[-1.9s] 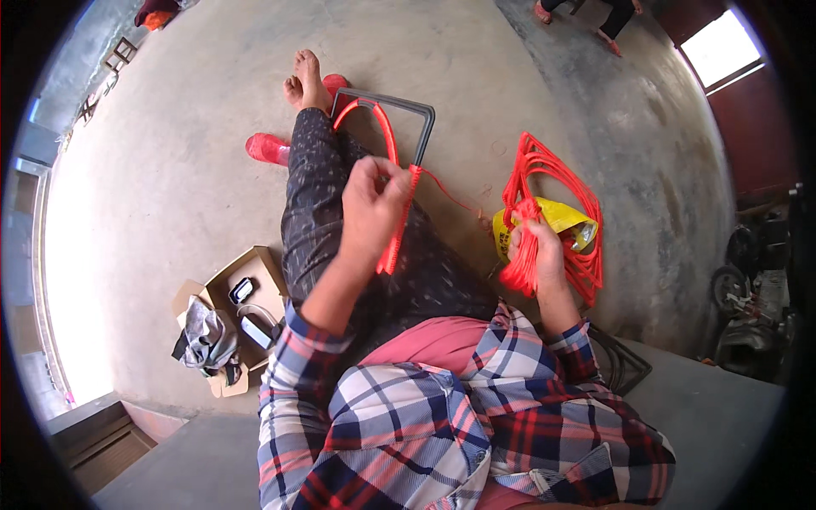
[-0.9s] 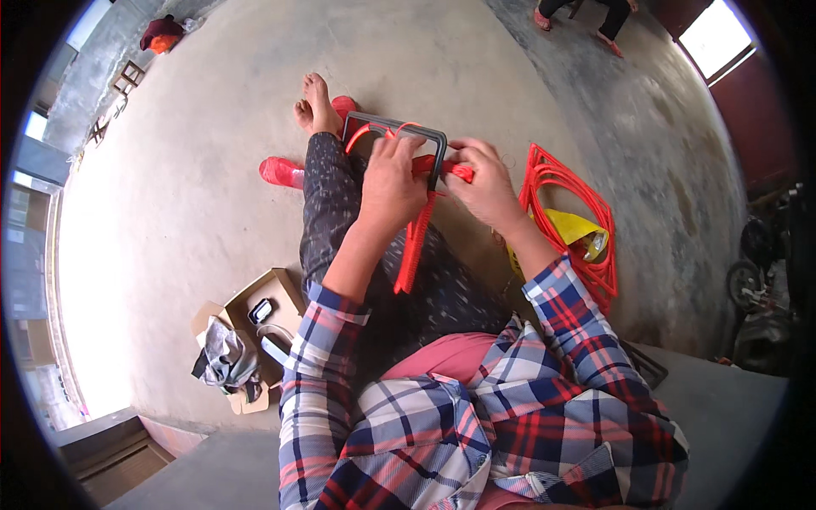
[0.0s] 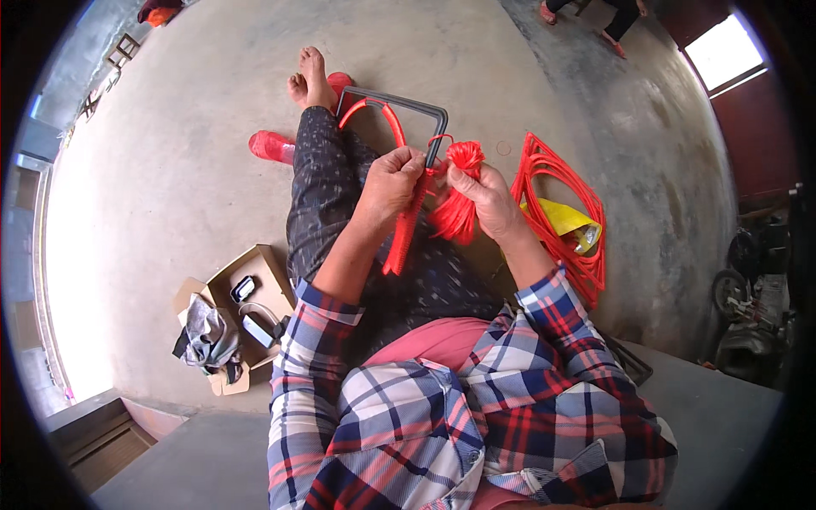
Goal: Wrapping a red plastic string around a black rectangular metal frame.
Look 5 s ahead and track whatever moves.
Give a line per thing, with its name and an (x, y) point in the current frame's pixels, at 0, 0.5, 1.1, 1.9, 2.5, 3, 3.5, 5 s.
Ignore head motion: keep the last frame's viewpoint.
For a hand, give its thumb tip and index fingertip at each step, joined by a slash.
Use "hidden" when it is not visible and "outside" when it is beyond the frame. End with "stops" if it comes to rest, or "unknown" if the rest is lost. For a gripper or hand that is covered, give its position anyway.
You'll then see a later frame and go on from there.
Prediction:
bundle of red plastic string: (460, 191) (469, 255) (431, 146) (553, 266) (471, 257) (432, 134) (602, 246) (587, 215)
left hand: (423, 152)/(431, 163) (418, 156)/(430, 159) (404, 120)/(403, 132) (409, 139)/(411, 149) (487, 246)/(493, 216) (419, 147)/(418, 108) (431, 168)/(426, 166) (431, 165)/(426, 167)
right hand: (453, 171)/(445, 172) (454, 252)/(460, 259) (456, 157)/(441, 141) (556, 264)/(551, 264) (480, 233)/(453, 217) (438, 145)/(436, 124) (625, 218)/(613, 206) (596, 184)/(593, 186)

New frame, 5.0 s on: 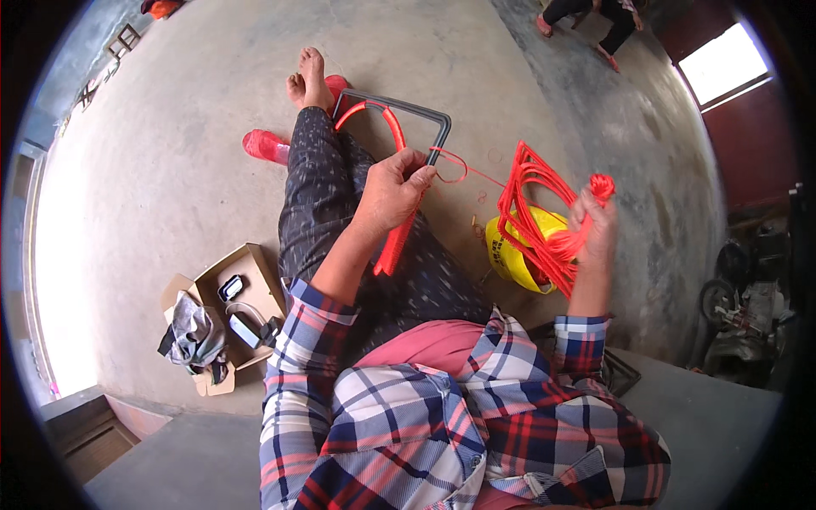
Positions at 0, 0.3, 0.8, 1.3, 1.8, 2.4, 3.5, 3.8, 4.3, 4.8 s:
bundle of red plastic string: (580, 223) (538, 220) (470, 223) (489, 182) (436, 156) (529, 265) (455, 145) (475, 361) (531, 445) (426, 162)
left hand: (429, 169)/(424, 171) (434, 168)/(429, 171) (433, 176)/(427, 161) (405, 121)/(430, 130) (423, 132)/(428, 147) (425, 158)/(433, 156) (417, 146)/(414, 126) (431, 175)/(424, 160) (431, 156)/(426, 149) (411, 121)/(406, 130)
right hand: (590, 193)/(587, 195) (529, 200)/(525, 189) (454, 210)/(462, 214) (497, 191)/(482, 167) (434, 183)/(445, 144) (533, 256)/(528, 238) (471, 160)/(480, 142) (504, 362)/(508, 329) (584, 447)/(531, 421) (437, 157)/(438, 135)

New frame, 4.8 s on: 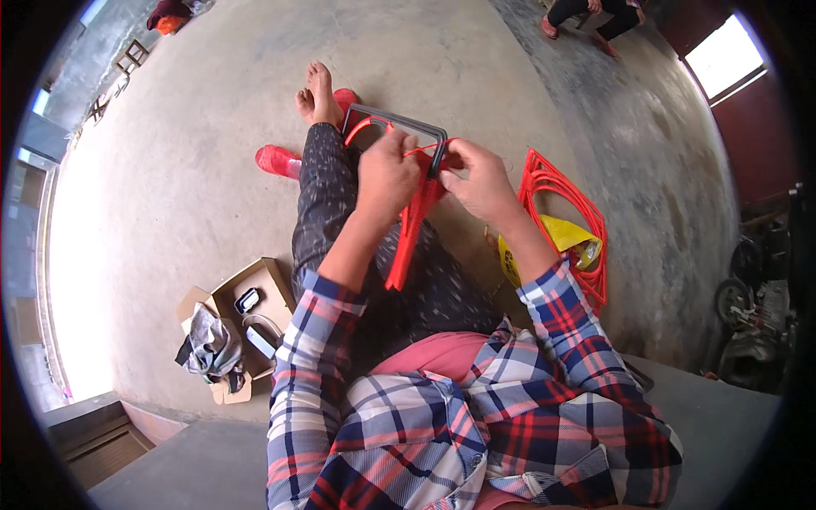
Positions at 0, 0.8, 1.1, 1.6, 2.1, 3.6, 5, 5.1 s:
bundle of red plastic string: (431, 178) (593, 310) (554, 332) (509, 258) (391, 137) (469, 392) (519, 192) (523, 225)
left hand: (414, 138)/(410, 147) (418, 138)/(428, 162) (418, 150)/(425, 162) (495, 261)/(490, 221) (383, 134)/(396, 119) (435, 188)/(432, 169) (445, 186)/(439, 166) (445, 186)/(438, 167)
right hand: (442, 173)/(441, 151) (642, 291)/(606, 293) (563, 293)/(554, 310) (544, 249)/(521, 211) (490, 139)/(477, 137) (497, 395)/(485, 375) (505, 179)/(513, 174) (507, 207)/(516, 202)

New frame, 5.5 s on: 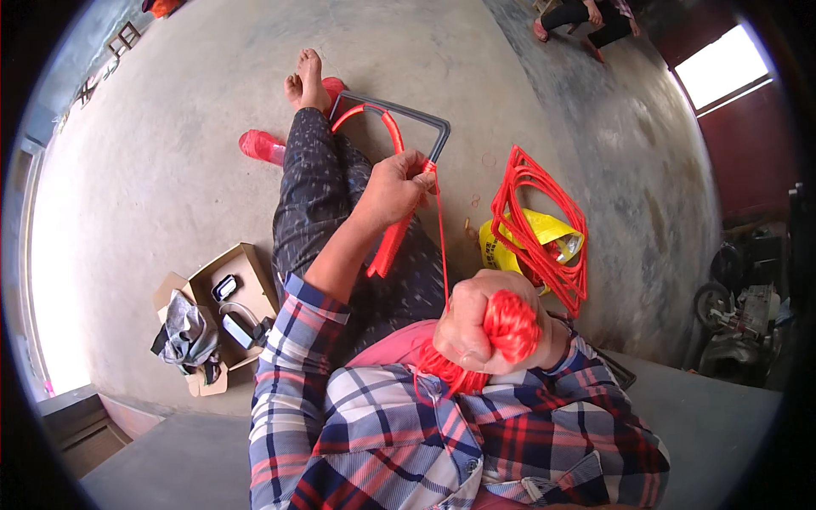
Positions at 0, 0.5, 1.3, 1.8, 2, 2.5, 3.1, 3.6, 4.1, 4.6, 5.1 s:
bundle of red plastic string: (485, 344) (461, 156) (608, 254) (517, 255) (485, 266) (383, 128) (602, 250) (475, 201) (493, 254) (453, 155) (500, 166)
left hand: (433, 176)/(431, 167) (383, 114)/(402, 125) (413, 134)/(415, 152) (410, 165)/(408, 167) (493, 256)/(492, 226) (397, 143)/(406, 120) (426, 148)/(433, 158) (430, 149)/(437, 160) (425, 157)/(437, 154) (401, 113)/(403, 120) (429, 122)/(439, 134)
right hand: (462, 375)/(480, 353) (466, 162)/(456, 142) (625, 240)/(610, 227) (527, 231)/(509, 235) (504, 236)/(461, 229) (440, 155)/(441, 128) (635, 223)/(625, 220) (464, 176)/(464, 177) (485, 254)/(491, 239) (459, 163)/(452, 140) (508, 161)/(499, 150)

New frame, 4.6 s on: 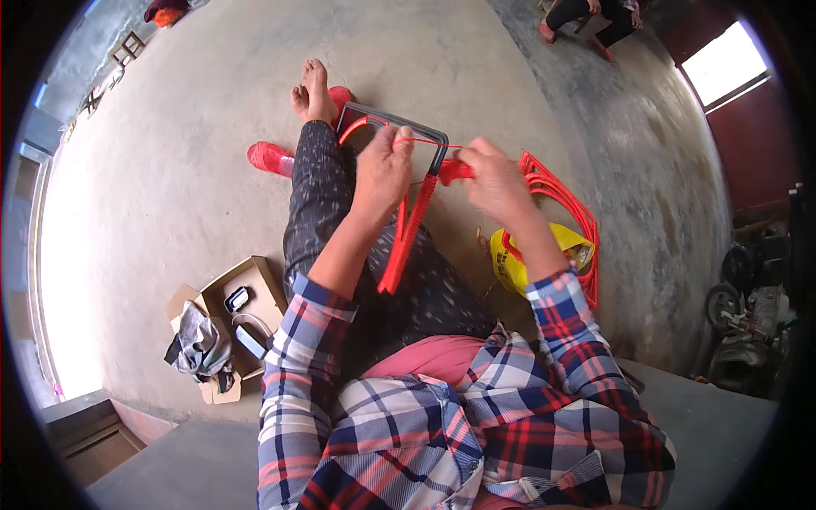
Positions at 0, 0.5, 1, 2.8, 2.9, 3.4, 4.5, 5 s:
bundle of red plastic string: (459, 170) (506, 184) (543, 263) (526, 410) (572, 404) (452, 165) (563, 238) (511, 208)
left hand: (405, 129)/(407, 135) (433, 141)/(443, 153) (428, 157)/(431, 163) (426, 163)/(433, 167) (413, 179)/(417, 159) (424, 137)/(418, 142) (414, 173)/(412, 167) (511, 204)/(515, 179)
right hand: (466, 178)/(457, 154) (514, 180)/(505, 168) (543, 257)/(534, 253) (544, 440)/(522, 394) (617, 407)/(583, 372) (453, 169)/(446, 154) (593, 220)/(572, 214) (539, 228)/(496, 195)

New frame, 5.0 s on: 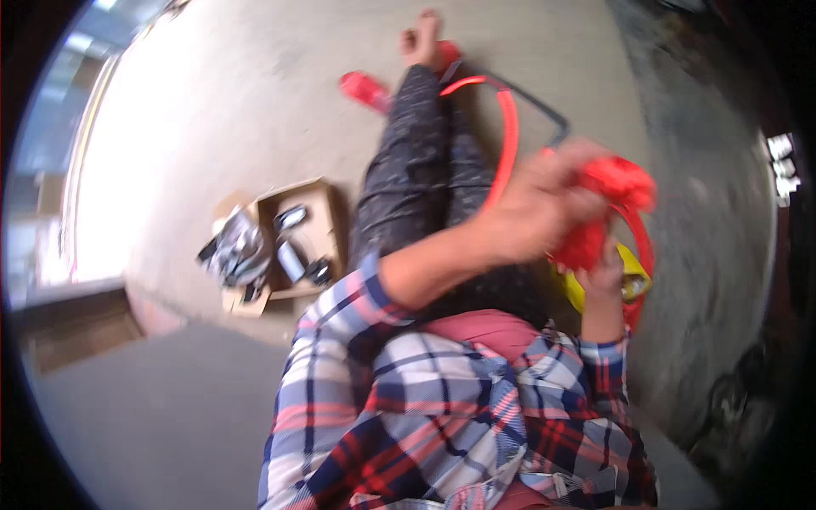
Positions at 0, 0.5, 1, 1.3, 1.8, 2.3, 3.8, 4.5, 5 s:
bundle of red plastic string: (599, 210) (544, 137) (590, 136) (613, 292) (655, 359) (563, 136) (589, 158) (599, 267) (637, 267)
left hand: (608, 206)/(615, 184) (526, 135)/(534, 119) (530, 135)/(531, 121) (544, 150)/(551, 158) (540, 156)/(540, 128) (539, 113)/(538, 125) (541, 118)/(540, 133) (542, 136)/(547, 139) (533, 156)/(539, 152)
right hand: (615, 240)/(583, 194) (544, 164)/(552, 138) (608, 148)/(607, 138) (622, 306)/(620, 286) (679, 379)/(696, 312) (557, 148)/(553, 136) (620, 169)/(623, 156) (631, 253)/(605, 247) (677, 253)/(660, 242)

